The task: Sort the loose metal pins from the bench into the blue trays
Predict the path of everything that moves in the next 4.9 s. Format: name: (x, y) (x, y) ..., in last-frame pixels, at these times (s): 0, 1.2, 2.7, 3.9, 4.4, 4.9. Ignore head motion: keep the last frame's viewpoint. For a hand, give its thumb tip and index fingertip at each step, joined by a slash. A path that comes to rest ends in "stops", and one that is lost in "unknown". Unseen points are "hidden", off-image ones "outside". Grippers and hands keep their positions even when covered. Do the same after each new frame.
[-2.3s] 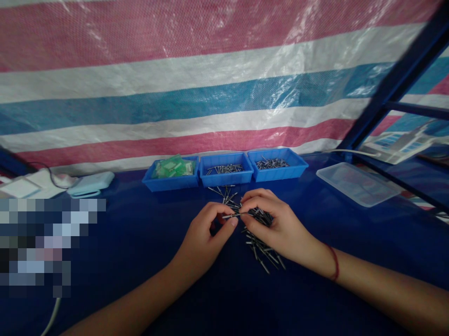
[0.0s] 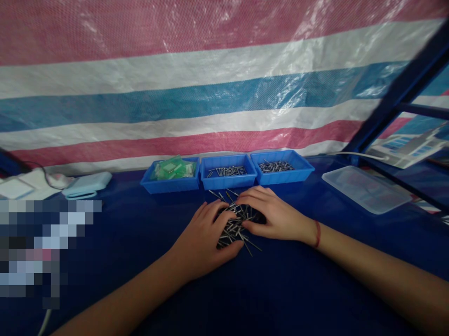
left hand: (239, 243)/(238, 222) (229, 217)/(233, 216) (236, 223)/(238, 219) (228, 227)/(231, 218) (227, 222)/(227, 212) (223, 217)/(220, 218)
right hand: (244, 225)/(235, 208) (245, 224)/(240, 218) (247, 221)/(244, 219) (258, 202)/(252, 193) (257, 206)/(248, 198) (257, 208)/(248, 203)

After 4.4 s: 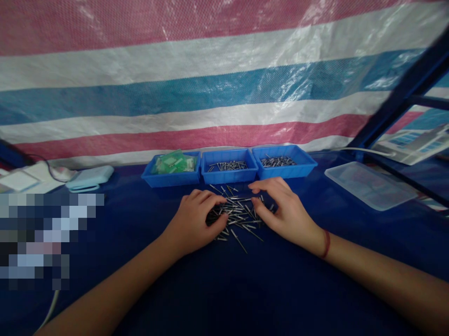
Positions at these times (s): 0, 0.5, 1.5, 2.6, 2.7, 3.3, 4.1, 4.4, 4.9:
metal pin: hidden hidden (242, 211) (236, 216) (240, 201) hidden hidden hidden hidden
left hand: (227, 215)/(227, 205) (223, 210)/(220, 211) (235, 214)/(240, 214) (235, 218)/(233, 220) (230, 213)/(230, 208) (219, 207)/(227, 202) (228, 216)/(228, 216) (237, 220)/(236, 219) (239, 225)/(240, 224)
right hand: (257, 200)/(249, 191) (257, 202)/(248, 197) (250, 213)/(245, 212) (247, 222)/(240, 222) (255, 205)/(249, 210) (268, 180)/(264, 183) (261, 194)/(253, 195) (247, 221)/(240, 212) (247, 219)/(246, 221)

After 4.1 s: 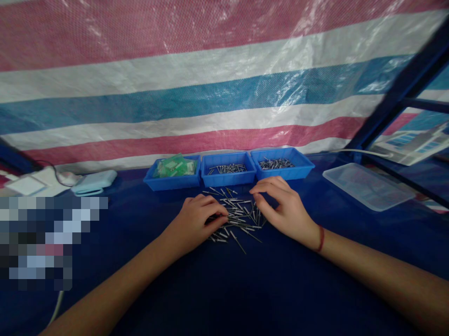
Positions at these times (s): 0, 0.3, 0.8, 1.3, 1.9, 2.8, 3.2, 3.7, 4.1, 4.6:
metal pin: hidden (236, 216) (238, 218) (240, 215) (239, 217) (234, 215) (271, 155) hidden hidden hidden
left hand: (226, 218)/(226, 218) (234, 221)/(234, 220) (236, 225)/(237, 224) (239, 224)/(241, 224) (240, 224)/(240, 224) (234, 219)/(233, 219) (223, 212)/(225, 199) (214, 210)/(220, 203) (205, 209)/(211, 205) (208, 211)/(211, 207)
right hand: (258, 195)/(250, 196) (244, 222)/(238, 213) (244, 220)/(243, 221) (244, 217)/(243, 218) (244, 217)/(241, 219) (245, 215)/(241, 217) (278, 165)/(275, 170) (256, 191)/(253, 186) (253, 204)/(245, 200) (251, 205)/(243, 204)

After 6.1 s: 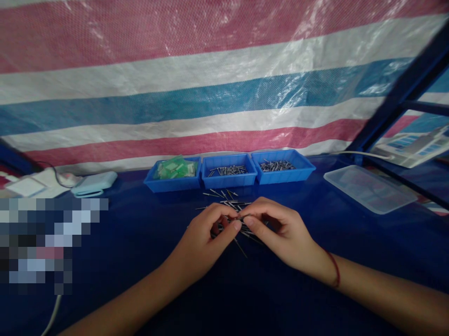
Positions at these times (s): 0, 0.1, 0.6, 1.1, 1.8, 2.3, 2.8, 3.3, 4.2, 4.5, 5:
metal pin: hidden hidden hidden hidden hidden (229, 212) (246, 219) (244, 220) (268, 167) hidden hidden
left hand: (238, 224)/(239, 224) (235, 223)/(236, 222) (235, 222)/(234, 221) (219, 208)/(221, 197) (209, 209)/(211, 212) (230, 209)/(234, 203) (244, 222)/(246, 230) (246, 225)/(248, 229) (235, 216)/(237, 207) (223, 211)/(226, 210) (214, 213)/(216, 213)
right hand: (246, 220)/(239, 219) (246, 219)/(239, 217) (241, 226)/(235, 229) (271, 174)/(267, 188) (256, 195)/(260, 208) (245, 230)/(234, 219) (249, 225)/(244, 219) (248, 223)/(243, 221) (276, 176)/(274, 180) (284, 166)/(285, 158) (254, 201)/(248, 189)

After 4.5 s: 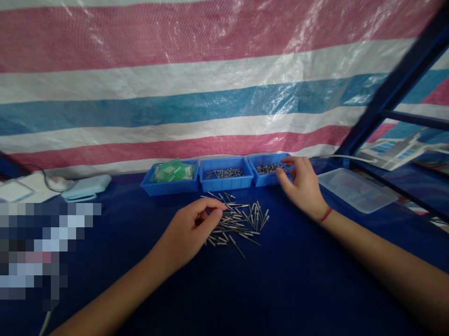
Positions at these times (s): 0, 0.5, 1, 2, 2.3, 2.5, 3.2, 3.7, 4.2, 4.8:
metal pin: hidden hidden hidden (231, 213) (238, 220) (241, 217) (239, 217) (232, 218) (238, 210) hidden
left hand: (223, 212)/(225, 212) (214, 215)/(215, 215) (217, 215)/(217, 220) (232, 218)/(231, 220) (237, 226)/(238, 224) (232, 222)/(235, 224) (237, 224)/(241, 223) (233, 223)/(235, 221) (235, 220)/(232, 225) (208, 206)/(213, 205)
right hand: (280, 169)/(281, 161) (252, 203)/(246, 191) (251, 207)/(243, 196) (238, 236)/(236, 230) (242, 231)/(239, 233) (245, 222)/(243, 224) (246, 219)/(240, 218) (244, 219)/(239, 220) (247, 217)/(242, 222) (254, 191)/(252, 210)

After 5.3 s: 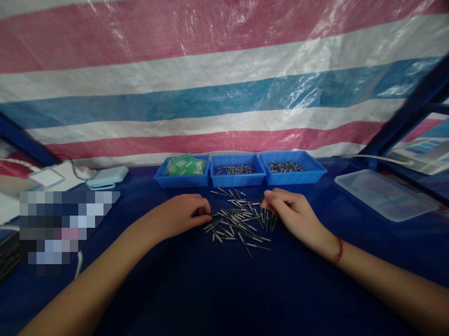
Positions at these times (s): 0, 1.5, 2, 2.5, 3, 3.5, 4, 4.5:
metal pin: hidden (248, 216) (248, 217) (246, 213) (252, 202) hidden hidden hidden
left hand: (212, 217)/(209, 220) (244, 216)/(248, 216) (248, 218)/(251, 219) (245, 217)/(248, 215) (245, 214)/(246, 208) (225, 202)/(228, 198) (204, 212)/(205, 217) (246, 218)/(247, 226)
right hand: (265, 193)/(263, 210) (250, 227)/(245, 223) (248, 230)/(242, 230) (256, 220)/(255, 214) (265, 206)/(259, 204) (280, 183)/(273, 182) (264, 208)/(255, 206) (254, 225)/(249, 220)

